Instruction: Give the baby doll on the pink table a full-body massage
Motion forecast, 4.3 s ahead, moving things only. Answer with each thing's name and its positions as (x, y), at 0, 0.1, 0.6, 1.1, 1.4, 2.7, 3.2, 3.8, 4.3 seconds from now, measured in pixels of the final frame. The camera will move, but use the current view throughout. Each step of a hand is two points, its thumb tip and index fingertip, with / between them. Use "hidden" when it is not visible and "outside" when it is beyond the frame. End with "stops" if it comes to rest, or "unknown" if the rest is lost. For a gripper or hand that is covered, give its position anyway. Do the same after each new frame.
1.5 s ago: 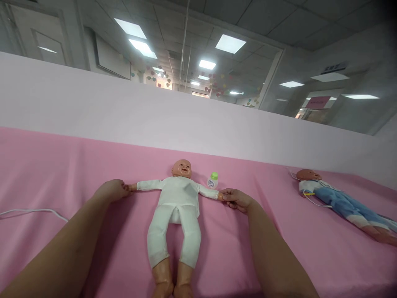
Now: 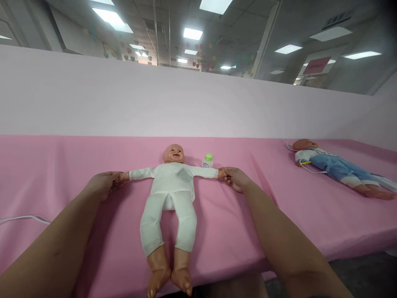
right hand: (222, 170)/(220, 171) (223, 172)/(220, 171) (221, 168)/(222, 169) (221, 172)/(220, 167) (220, 171)/(219, 170) (220, 167)/(223, 173) (218, 175)/(221, 173) (220, 168)/(218, 171) (217, 176)/(218, 174)

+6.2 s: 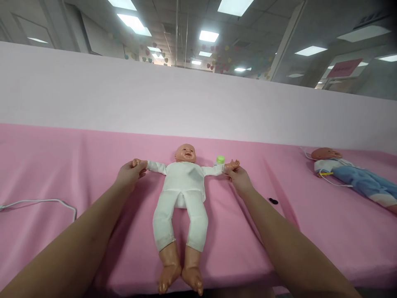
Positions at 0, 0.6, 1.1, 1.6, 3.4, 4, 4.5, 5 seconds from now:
left hand: (147, 163)/(143, 166) (170, 182)/(182, 175) (158, 164)/(156, 163) (146, 165)/(146, 165) unknown
right hand: (224, 167)/(226, 167) (202, 185)/(190, 181) (217, 169)/(222, 159) (224, 171)/(229, 165) (221, 167)/(231, 158) (199, 185)/(192, 178) (223, 172)/(226, 169) (222, 168)/(231, 160)

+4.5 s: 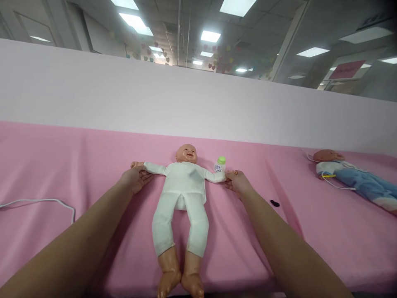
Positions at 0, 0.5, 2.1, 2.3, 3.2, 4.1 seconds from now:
left hand: (147, 169)/(149, 165) (153, 165)/(152, 165) (147, 162)/(147, 163) (167, 169)/(166, 166) (156, 164)/(155, 168) (171, 179)/(175, 172)
right hand: (224, 173)/(227, 171) (224, 170)/(232, 162) (226, 168)/(232, 162) (211, 174)/(214, 163) (220, 170)/(224, 162) (204, 185)/(197, 175)

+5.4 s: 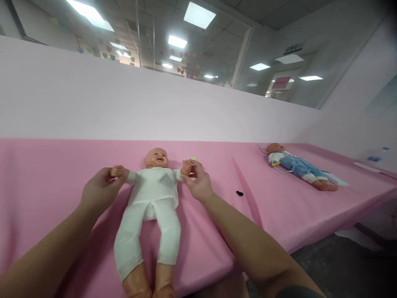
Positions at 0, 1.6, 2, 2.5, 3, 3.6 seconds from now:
left hand: (134, 177)/(129, 176) (110, 183)/(93, 176) (112, 187)/(102, 182) outside/(127, 259) outside/(85, 283) (136, 205)/(129, 195)

